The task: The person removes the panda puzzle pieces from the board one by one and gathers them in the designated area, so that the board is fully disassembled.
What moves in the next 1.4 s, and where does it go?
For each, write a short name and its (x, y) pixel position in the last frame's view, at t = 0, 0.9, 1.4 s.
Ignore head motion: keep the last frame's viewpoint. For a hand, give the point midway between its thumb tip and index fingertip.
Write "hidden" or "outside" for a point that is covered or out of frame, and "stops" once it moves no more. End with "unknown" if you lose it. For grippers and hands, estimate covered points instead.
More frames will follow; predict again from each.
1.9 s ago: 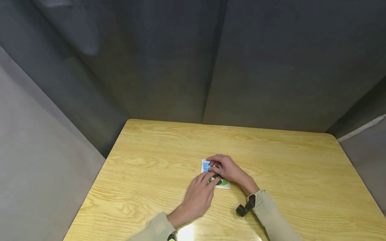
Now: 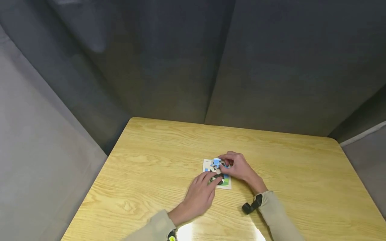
blue corner puzzle piece: (217, 162) (238, 157) (240, 155)
right hand: (224, 162) (244, 156) (247, 155)

